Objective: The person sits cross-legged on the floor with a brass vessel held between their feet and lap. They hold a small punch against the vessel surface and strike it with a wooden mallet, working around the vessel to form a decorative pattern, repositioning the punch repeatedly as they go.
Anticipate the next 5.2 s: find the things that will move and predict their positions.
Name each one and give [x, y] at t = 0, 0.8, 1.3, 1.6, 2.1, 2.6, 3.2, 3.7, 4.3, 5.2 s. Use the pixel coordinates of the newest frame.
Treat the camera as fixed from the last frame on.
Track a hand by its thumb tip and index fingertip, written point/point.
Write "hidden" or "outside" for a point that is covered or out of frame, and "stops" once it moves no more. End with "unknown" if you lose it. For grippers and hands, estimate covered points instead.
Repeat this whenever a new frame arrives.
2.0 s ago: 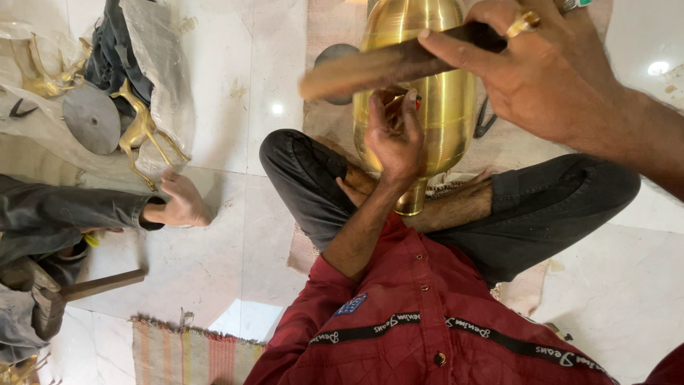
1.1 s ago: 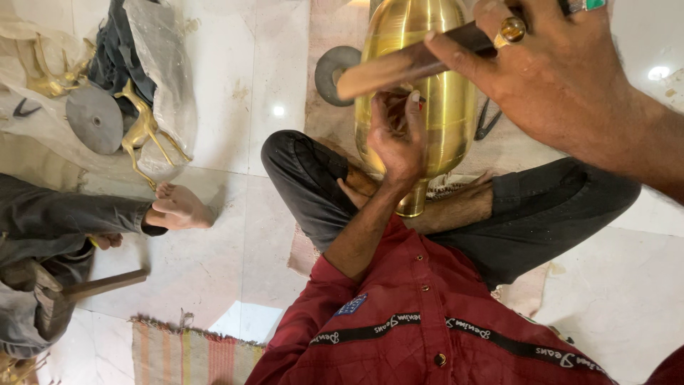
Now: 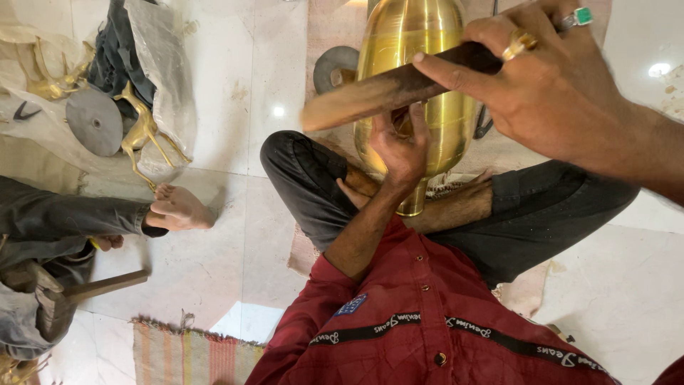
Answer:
flat wooden mallet stick: [422, 81] [438, 84] [459, 69] [450, 83] [458, 82] [464, 86] [476, 89] [477, 87] [517, 64] [501, 105]
small metal punch: [400, 114] [406, 122] [405, 115] [408, 125] [410, 123] [415, 128] [416, 130] [418, 128] [339, 96] [335, 125]
left hand: [415, 103]/[403, 91] [417, 108]/[405, 98] [417, 107]/[405, 96] [422, 109]/[407, 100] [425, 109]/[411, 98] [427, 113]/[414, 106] [430, 112]/[417, 102] [433, 112]/[417, 99] [349, 93]/[340, 87] [331, 120]/[345, 122]
right hand: [474, 79]/[431, 67] [500, 73]/[439, 66] [476, 82]/[440, 51] [474, 92]/[436, 66] [489, 93]/[455, 68] [496, 89]/[453, 74] [490, 100]/[461, 74] [503, 99]/[474, 71] [551, 105]/[565, 55] [486, 114]/[478, 111]

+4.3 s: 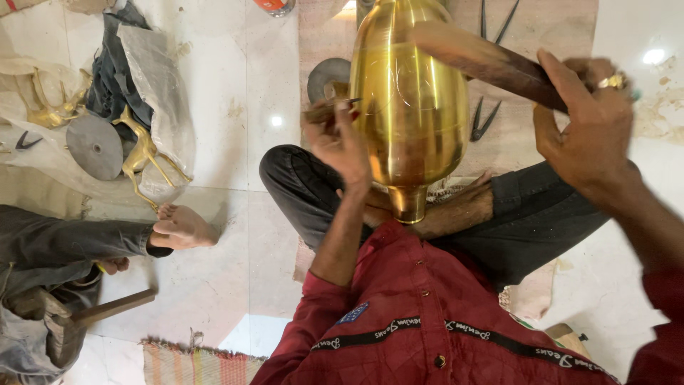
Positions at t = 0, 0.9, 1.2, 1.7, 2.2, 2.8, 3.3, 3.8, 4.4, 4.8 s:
flat wooden mallet stick: [502, 68] [491, 106] [501, 99] [502, 112] [530, 109] [457, 43] [438, 11] [333, 23] [339, 29] [311, 25]
small metal punch: [329, 109] [329, 136] [331, 131] [331, 117] [298, 107] [353, 65] stops
left hand: [340, 106]/[330, 100] [324, 131]/[338, 132] [328, 127]/[340, 132] [327, 113]/[336, 120] [308, 108]/[306, 97] [364, 71]/[343, 52] [358, 74]/[329, 57] stops
right hand: [539, 106]/[548, 57] [477, 117]/[470, 113] [473, 121]/[476, 112] [463, 134]/[475, 115] [500, 131]/[507, 125] [516, 72]/[501, 30] [510, 5]/outside [394, 14]/outside [377, 29]/[334, 14] [360, 28]/[339, 8]

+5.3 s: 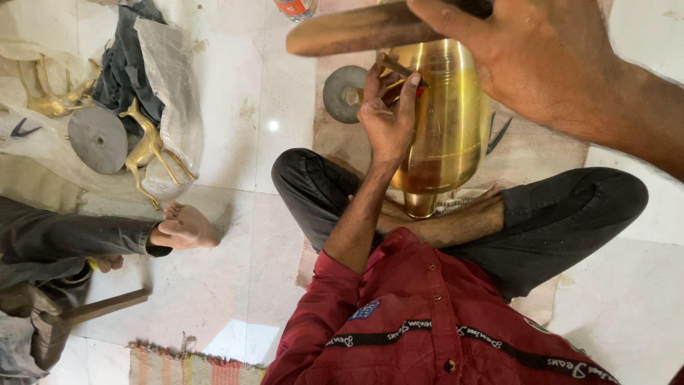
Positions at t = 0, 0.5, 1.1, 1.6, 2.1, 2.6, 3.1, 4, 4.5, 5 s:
flat wooden mallet stick: [406, 24] [428, 19] [449, 27] [447, 24] [450, 24] [474, 18] [466, 29] [485, 14] [507, 11] [502, 20]
small metal punch: [402, 70] [407, 67] [414, 67] [414, 64] [419, 61] [422, 67] [418, 70] [423, 66] [428, 63] [433, 66]
left hand: [413, 81]/[385, 56] [417, 79]/[397, 53] [422, 80]/[406, 51] [423, 77]/[406, 49] [428, 83]/[415, 48] [430, 85]/[421, 50] [426, 85]/[414, 54] [428, 85]/[417, 49] [431, 85]/[423, 46] [434, 87]/[431, 47]
right hand: [467, 31]/[436, 11] [501, 29]/outside [516, 31]/[473, 5] [513, 34]/[472, 5] [513, 57]/[483, 15] [548, 43]/[518, 12] [536, 50]/[506, 21] [524, 49]/[504, 12] [531, 51]/[515, 9] [535, 60]/[522, 22]

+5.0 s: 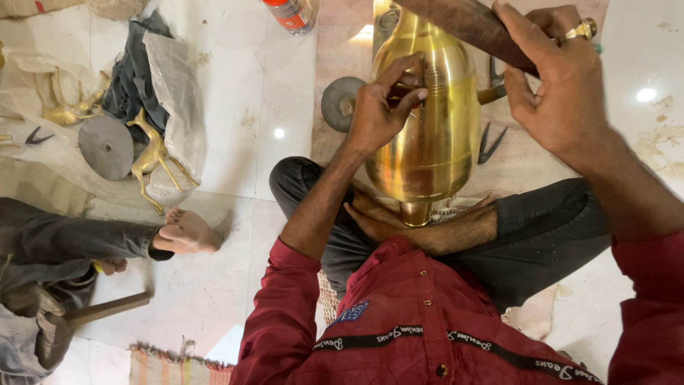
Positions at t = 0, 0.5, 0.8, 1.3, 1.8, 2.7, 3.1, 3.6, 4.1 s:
flat wooden mallet stick: [481, 29] [490, 38] [475, 52] [477, 57] [499, 60] [537, 80] [501, 84] [506, 95] [510, 102]
small metal punch: [421, 75] [424, 77] [426, 79] [430, 82] [435, 79] [445, 87] [448, 91] [450, 96] [449, 101]
left hand: [423, 95]/[419, 56] [426, 95]/[424, 60] [427, 97]/[425, 60] [427, 99]/[430, 62] [430, 100]/[435, 62] [429, 103]/[451, 67] [426, 103]/[456, 71] [429, 108]/[459, 79] [432, 111]/[458, 84]
right hand: [516, 67]/[499, 30] [516, 78]/[502, 40] [524, 73]/[506, 38] [520, 87]/[517, 46] [517, 91]/[527, 41] [521, 116]/[548, 73] [521, 125]/[537, 89] [520, 136]/[537, 98] [520, 141]/[543, 110]

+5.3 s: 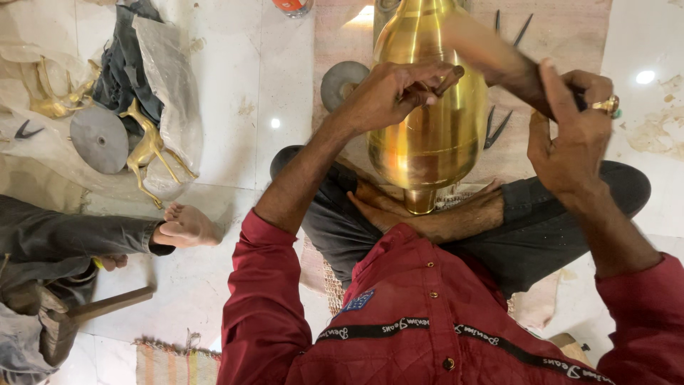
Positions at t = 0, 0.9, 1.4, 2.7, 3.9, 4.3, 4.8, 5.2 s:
flat wooden mallet stick: [513, 71] [522, 42] [513, 32] [456, 39] [437, 37] [432, 41] [426, 44] [421, 42]
small metal punch: [448, 82] [437, 77] [434, 72] [414, 79] [404, 91] [404, 87] [404, 92] [407, 92]
left hand: [427, 95]/[450, 69] [426, 97]/[434, 66] [425, 94]/[431, 67] [416, 96]/[411, 63] [410, 106]/[398, 78] stops
right hand: [537, 111]/[552, 71] [533, 86]/[549, 38] [525, 71]/[539, 14] [512, 55]/[476, 23] [504, 51]/[470, 22] [492, 59]/[462, 24] [496, 50]/[455, 27] [491, 57]/[452, 28]

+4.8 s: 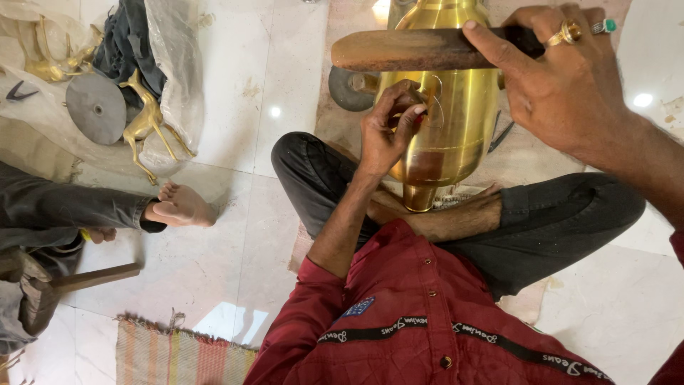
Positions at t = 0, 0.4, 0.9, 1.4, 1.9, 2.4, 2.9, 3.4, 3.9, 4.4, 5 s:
flat wooden mallet stick: [447, 49] [441, 46] [440, 55] [429, 54] [422, 53] [425, 59] [437, 74] [438, 77] [447, 83] [452, 86] [426, 98]
small metal punch: [417, 94] [420, 94] [419, 94] [412, 98] [412, 100] [411, 108] [408, 111] [407, 113] [408, 122] [408, 124] [407, 130]
left hand: [420, 108]/[412, 81] [423, 110]/[414, 79] [422, 112]/[416, 84] [421, 111]/[409, 83] [419, 114]/[403, 88] [418, 117]/[405, 97] [418, 116]/[405, 99] [417, 119]/[402, 103] [420, 126]/[404, 110] [420, 128]/[404, 113] [421, 131]/[409, 121]
right hand: [515, 62]/[479, 35] [509, 69]/[475, 36] [506, 75]/[464, 45] [496, 73]/[454, 44] [489, 69]/[444, 43] [500, 72]/[455, 41] [483, 74]/[445, 58] [480, 82]/[441, 61] [482, 94]/[441, 76] [476, 102]/[435, 79] [487, 96]/[436, 83]

